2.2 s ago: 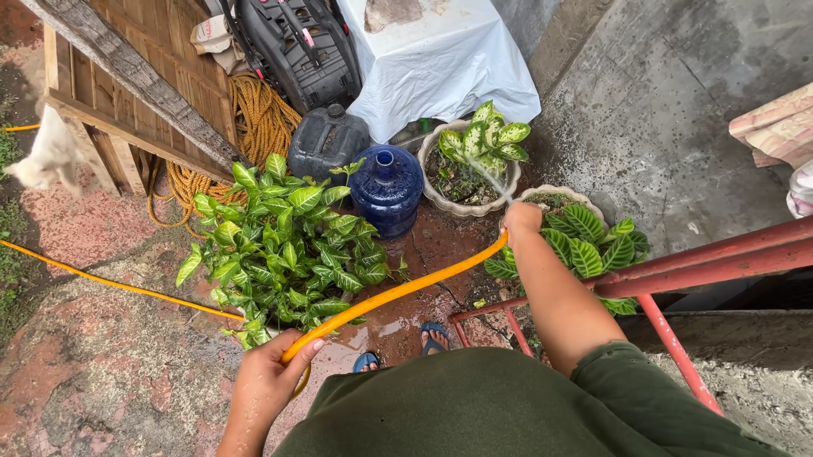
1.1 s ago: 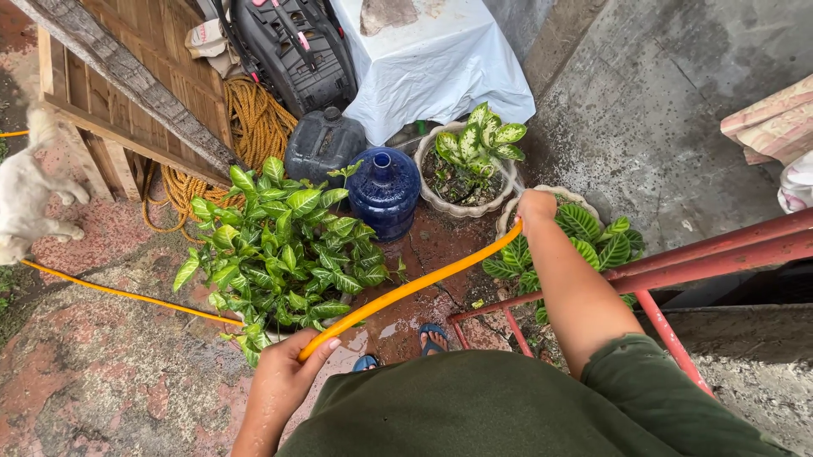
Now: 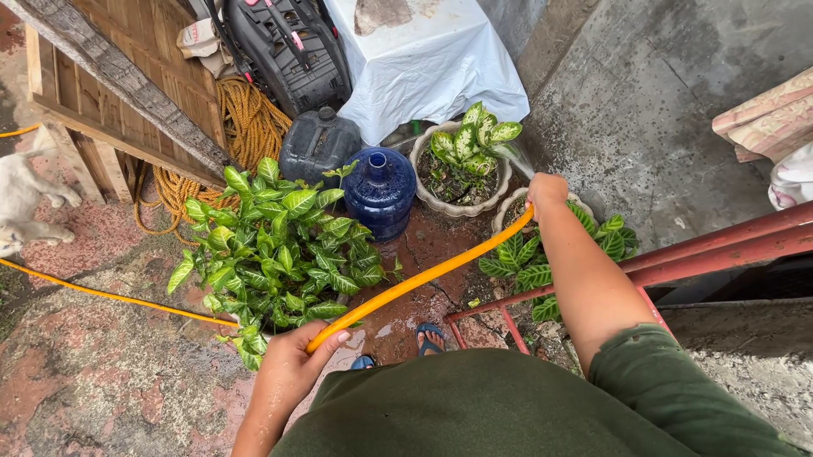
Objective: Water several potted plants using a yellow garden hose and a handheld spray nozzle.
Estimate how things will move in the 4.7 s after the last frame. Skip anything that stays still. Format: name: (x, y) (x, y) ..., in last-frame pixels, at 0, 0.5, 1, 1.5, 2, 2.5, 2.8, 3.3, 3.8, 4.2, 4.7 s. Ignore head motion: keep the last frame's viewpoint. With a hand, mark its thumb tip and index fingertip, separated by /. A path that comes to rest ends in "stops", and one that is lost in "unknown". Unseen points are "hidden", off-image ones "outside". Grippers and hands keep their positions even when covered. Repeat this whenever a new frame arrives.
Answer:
yellow garden hose: (417, 282) (416, 281) (417, 282) (420, 288) (423, 305) (420, 308) (416, 310) (453, 352) (487, 368) (515, 369) (532, 373)
left hand: (344, 336)/(332, 346) (343, 338)/(332, 345) (344, 338)/(333, 347) (346, 340)/(332, 352) (345, 353)/(334, 359) (345, 359)/(331, 370) (341, 360)/(325, 374) (382, 359)/(366, 363) (432, 374)/(415, 372) (475, 385)/(458, 385) (490, 394)/(472, 398)
right hand: (539, 184)/(537, 183) (539, 184)/(537, 182) (541, 183)/(538, 181) (541, 194)/(537, 194) (538, 216)/(536, 210) (526, 217)/(527, 213) (518, 222)/(518, 215) (576, 303)/(579, 301) (612, 337)/(614, 334) (615, 324)/(612, 317) (630, 327)/(626, 320)

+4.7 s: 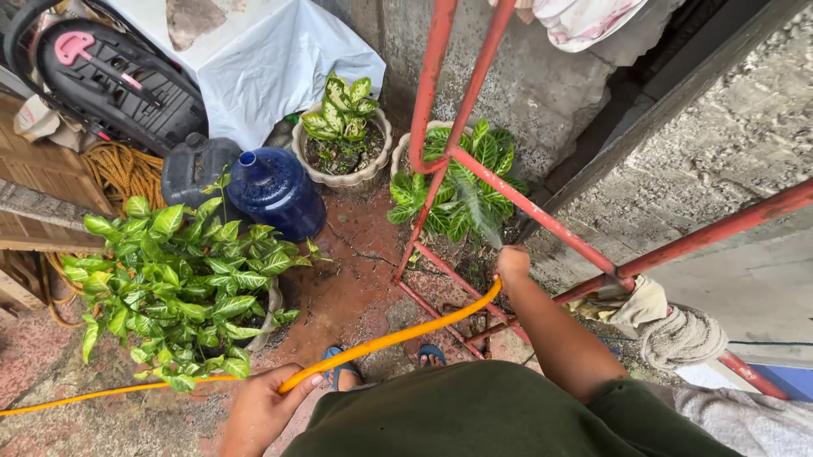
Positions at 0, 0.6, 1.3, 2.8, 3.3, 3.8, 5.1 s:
yellow garden hose: (396, 338) (399, 332) (366, 326) (367, 335) (370, 336) (368, 333) (343, 325)
left hand: (316, 380)/(305, 390) (316, 368)/(306, 373) (273, 367)/(262, 374) (277, 385)/(267, 395) (281, 383)/(268, 395) (281, 382)/(269, 394) (232, 361)/(218, 375)
right hand: (508, 251)/(504, 246) (526, 251)/(523, 251) (494, 238)/(494, 233) (483, 245)/(479, 242) (487, 247)/(483, 244) (492, 242)/(489, 239) (486, 258)/(487, 252)

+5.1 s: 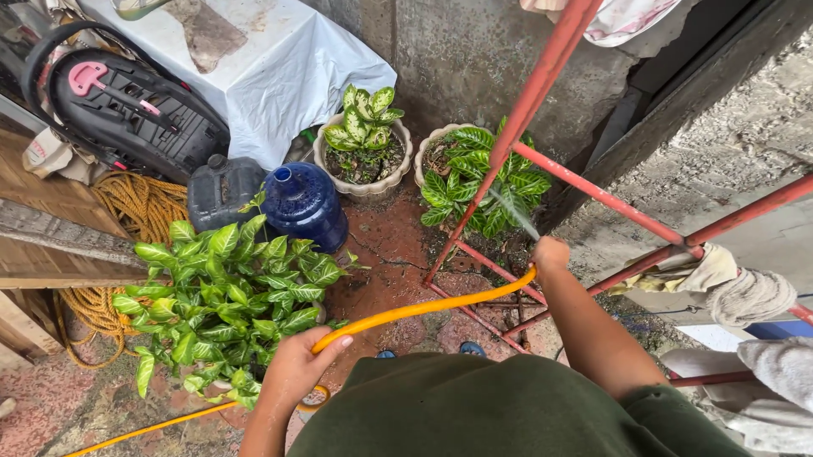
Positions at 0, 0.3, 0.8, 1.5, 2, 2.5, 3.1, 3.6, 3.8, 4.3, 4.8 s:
yellow garden hose: (426, 307) (440, 296) (460, 268) (441, 306) (432, 320) (433, 329) (437, 331) (443, 331) (445, 331) (448, 331) (421, 273)
left hand: (346, 339)/(330, 354) (383, 319)/(367, 320) (456, 281)/(437, 271) (383, 349)/(370, 346) (340, 374)/(335, 383) (352, 379)/(343, 394) (359, 378)/(347, 393) (368, 378)/(356, 392) (373, 378)/(360, 390) (379, 378)/(367, 390) (365, 314)/(357, 314)
right hand: (544, 241)/(544, 236) (550, 242)/(551, 241) (544, 234)/(544, 233) (532, 227)/(530, 226) (521, 229)/(523, 225) (515, 231)/(511, 229) (521, 237)/(519, 237) (531, 234)/(528, 233) (534, 236)/(532, 234) (538, 234)/(536, 231) (522, 221)/(517, 223)

